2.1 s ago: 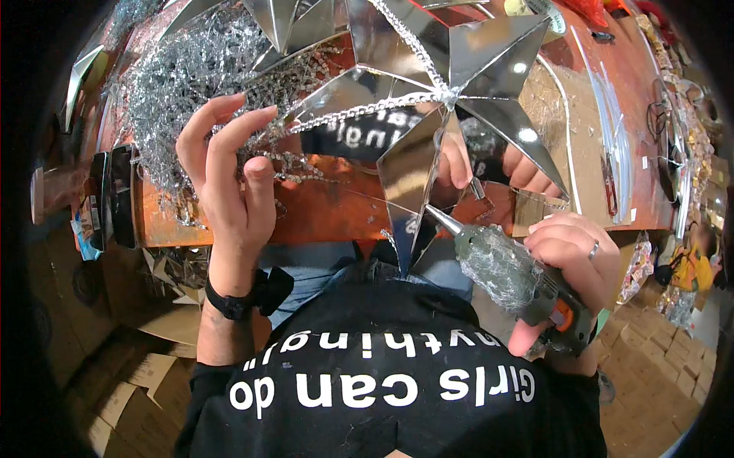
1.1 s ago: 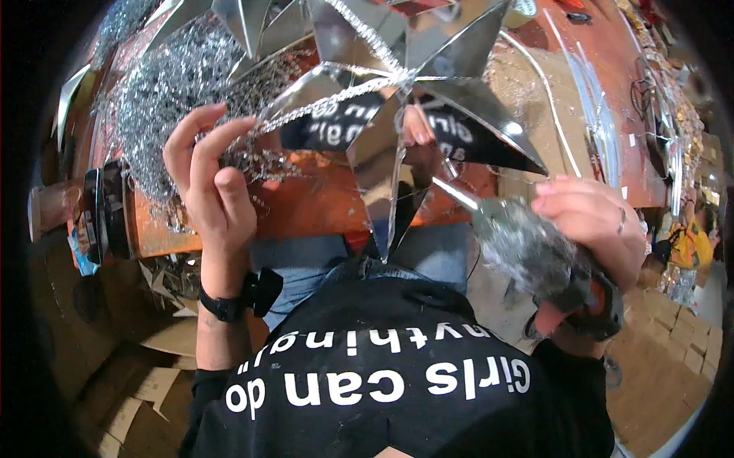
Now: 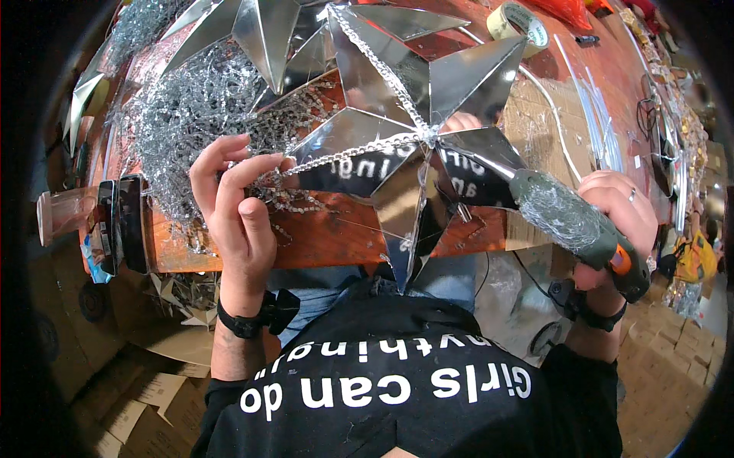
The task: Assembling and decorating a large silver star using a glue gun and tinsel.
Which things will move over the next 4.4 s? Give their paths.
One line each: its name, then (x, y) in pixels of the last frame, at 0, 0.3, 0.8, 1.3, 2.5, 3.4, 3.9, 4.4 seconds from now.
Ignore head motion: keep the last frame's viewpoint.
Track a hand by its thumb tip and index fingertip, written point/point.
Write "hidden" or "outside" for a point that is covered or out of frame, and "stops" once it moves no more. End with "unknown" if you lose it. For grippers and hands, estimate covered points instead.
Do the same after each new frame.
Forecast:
large silver star: (427, 137) (422, 134) (418, 133) (409, 131) (421, 138) (430, 128) (433, 125) (440, 119)
hot glue gun: (573, 223) (581, 234) (584, 238) (602, 250) (578, 180) (560, 168) stops
silver tinsel strand: (390, 260) (390, 260) (390, 260) (390, 260) (390, 260) (390, 260) (390, 260) (415, 330)
left hand: (256, 204)/(272, 155) (255, 202)/(271, 152) (252, 204)/(266, 154) (248, 203)/(261, 152) (261, 202)/(273, 160) (314, 200)/(311, 157) (376, 180)/(468, 56) (385, 161)/(480, 40)
right hand: (539, 291)/(583, 207) (555, 301)/(593, 221) (563, 303)/(584, 220) (600, 304)/(598, 235) (566, 264)/(580, 170) (517, 256)/(516, 252) (423, 249)/(417, 235) (440, 337)/(432, 337)

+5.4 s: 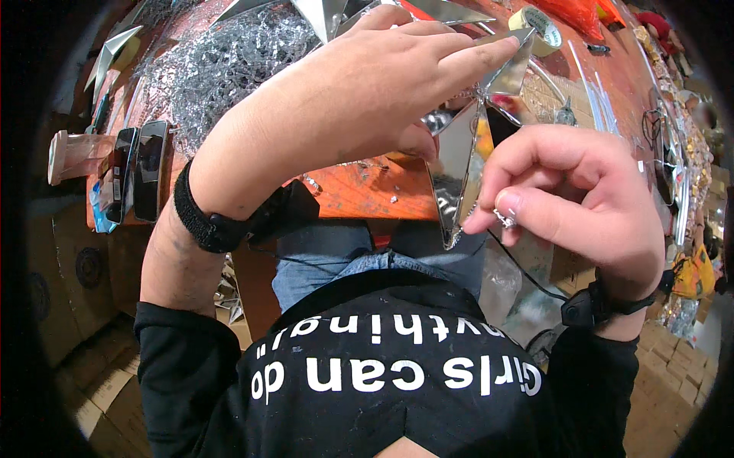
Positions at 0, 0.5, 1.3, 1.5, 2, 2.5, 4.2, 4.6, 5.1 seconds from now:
large silver star: (479, 98) (477, 95) (468, 93) (467, 93) (464, 92) (462, 98) (473, 93) (470, 93) (468, 89)
silver tinsel strand: (473, 218) (489, 204) (487, 207) (490, 208) (470, 200) (463, 174) (465, 169) (424, 198) (381, 197)
left hand: (433, 141)/(519, 30) (436, 143)/(518, 33) (404, 132)/(500, 49) (403, 130)/(500, 49) (410, 135)/(497, 44) (415, 138)/(478, 61) (417, 129)/(483, 64) (445, 130)/(519, 20) (428, 117)/(492, 28)
right hand: (510, 198)/(490, 196) (516, 168)/(521, 161) (507, 160)/(498, 155) (536, 213)/(512, 178) (515, 177)/(501, 156) (486, 115)/(484, 94) (508, 91)/(502, 76) (646, 154)/(647, 146) (530, 201)/(529, 211)

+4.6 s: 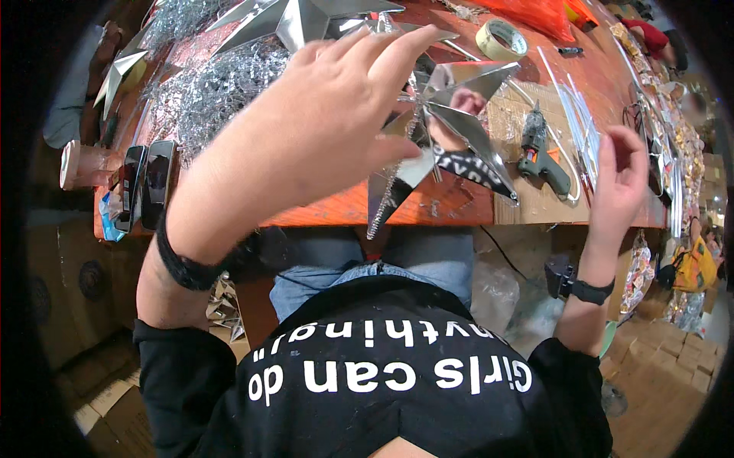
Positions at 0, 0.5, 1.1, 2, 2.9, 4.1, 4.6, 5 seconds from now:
large silver star: (422, 103) (427, 103) (423, 105) (419, 107) (417, 115) (419, 102) (431, 107) (447, 101)
silver tinsel strand: (387, 195) (353, 199) (352, 200) hidden hidden hidden hidden hidden
silver tinsel strand: hidden (480, 219) (493, 231) (464, 180) (460, 168) (456, 161) (412, 177) (435, 174)
left hand: (405, 137)/(451, 32) (391, 128)/(433, 44) (413, 143)/(424, 47) (381, 135)/(413, 51) (380, 132)/(407, 53) (379, 137)/(421, 55) (400, 117)/(463, 43) (423, 94)/(421, 81)
right hand: (612, 138)/(612, 130) (504, 201)/(499, 207) (525, 248)/(517, 235) (467, 134)/(453, 126) (451, 111)/(435, 89) (491, 71)/(483, 54) (622, 165)/(622, 149) (606, 175)/(600, 162)

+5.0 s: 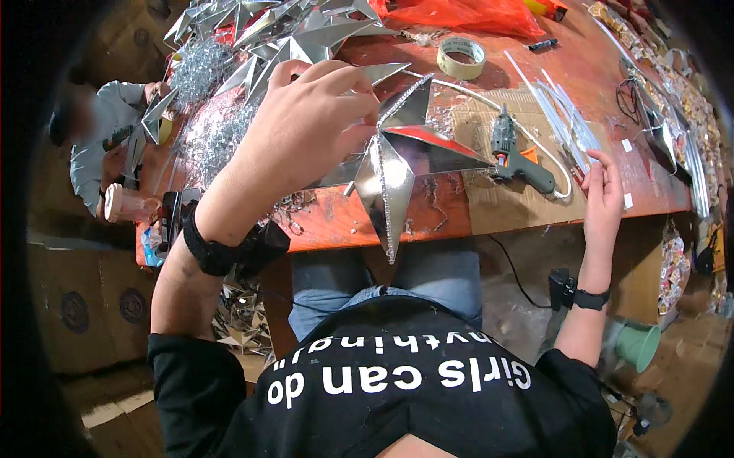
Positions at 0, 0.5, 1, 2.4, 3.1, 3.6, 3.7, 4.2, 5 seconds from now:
large silver star: (381, 131) (384, 135) (390, 140) (373, 127) (373, 127) (419, 164) (419, 157) (401, 137) (338, 151)
translucent glue stick: hidden hidden hidden (586, 42) (185, 197) (300, 178) (317, 175) (335, 183) (284, 209)
silver tinsel strand: (385, 195) (388, 196) (386, 202) (350, 156) (350, 156) (387, 216) (388, 210) (395, 199) (345, 211)
left hand: (364, 130)/(361, 119) (371, 130)/(369, 121) (381, 129)/(378, 113) (355, 235)/(360, 208) (84, 196)/(103, 186) (317, 159)/(320, 146) (337, 152)/(335, 140) (352, 174)/(353, 158) (289, 200)/(296, 187)
right hand: (596, 163)/(589, 151) (576, 162)/(569, 160) (562, 157)/(564, 149) (592, 98)/(593, 97) (591, 145)/(598, 127) (433, 226)/(460, 157) (441, 221)/(463, 153) (457, 210)/(490, 154) (403, 202)/(428, 165)

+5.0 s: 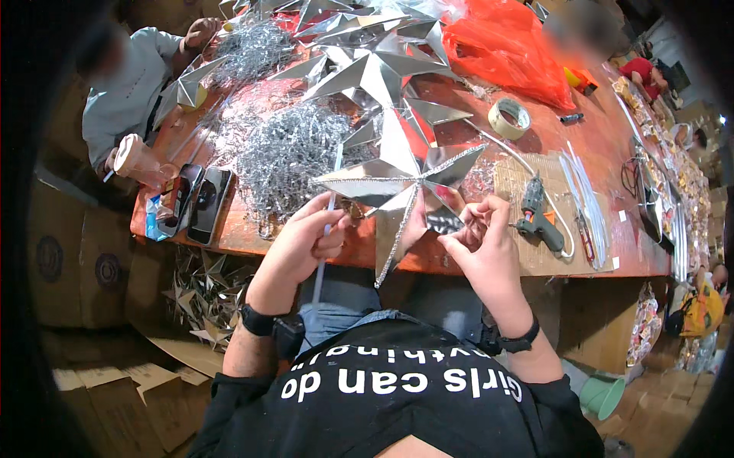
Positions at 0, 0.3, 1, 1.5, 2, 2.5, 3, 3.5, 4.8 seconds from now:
large silver star: (419, 180) (420, 180) (420, 180) (420, 180) (420, 180) (420, 180) (416, 179) (426, 202) (426, 199)
hot glue gun: (534, 214) (534, 214) (572, 203) (586, 194) (590, 191) (576, 165) (585, 133) (509, 249) (502, 272)
translucent glue stick: (329, 218) (263, 241) (431, 245) (474, 232) (466, 229) (484, 213) (555, 259) (618, 310) (608, 317)
left hand: (337, 210)/(346, 199) (275, 232)/(280, 223) (431, 256)/(431, 248) (466, 242)/(462, 237) (468, 241)/(455, 237) (493, 216)/(483, 242) (408, 242)/(404, 153) (376, 253)/(423, 181) (380, 245)/(423, 186)
right hand: (446, 237)/(476, 209) (468, 236)/(504, 196) (552, 235)/(577, 212) (555, 227)/(584, 203) (553, 226)/(592, 204) (541, 197)/(585, 180) (597, 158)/(564, 136) (491, 307)/(510, 229) (503, 333)/(510, 253)

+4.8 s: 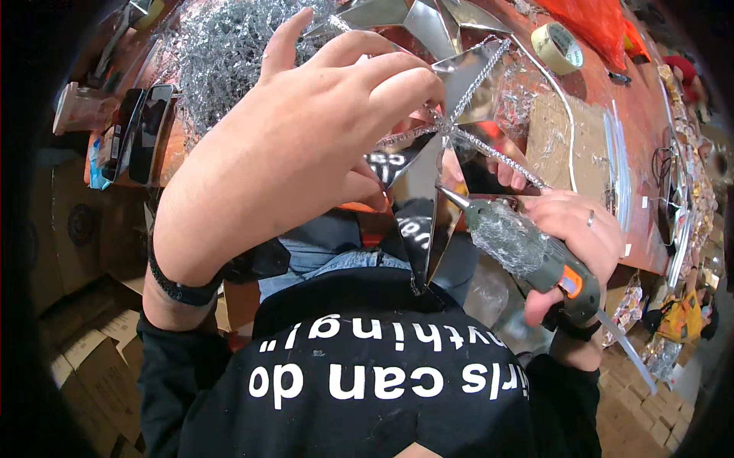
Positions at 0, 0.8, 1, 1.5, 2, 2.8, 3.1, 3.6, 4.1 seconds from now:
large silver star: (446, 126) (446, 121) (455, 111) (444, 131) (447, 112) (447, 112) (451, 111) (452, 111) (452, 127)
hot glue gun: (530, 254) (506, 322) (529, 314) (588, 177) stops
translucent glue stick: (628, 353) (612, 368) (622, 369) (544, 276) (554, 240) stops
silver tinsel strand: (415, 284) (415, 284) (415, 284) (415, 284) (411, 272) (396, 308) (412, 338) (445, 336) (439, 232)
left hand: (361, 183)/(444, 103) (398, 186)/(434, 74) (373, 160)/(432, 70) (415, 122)/(414, 98) (202, 55)/(226, 28) (251, 157)/(247, 147) (364, 141)/(433, 62) (406, 172)/(506, 67) (408, 185)/(495, 79)
right hand: (517, 348)/(546, 230) (512, 320)/(529, 295) (505, 339)/(539, 286) (586, 215)/(609, 185) (433, 294)/(411, 279) (424, 326)/(417, 321) (436, 376)/(428, 372) (490, 348)/(476, 336) (464, 171)/(463, 156)

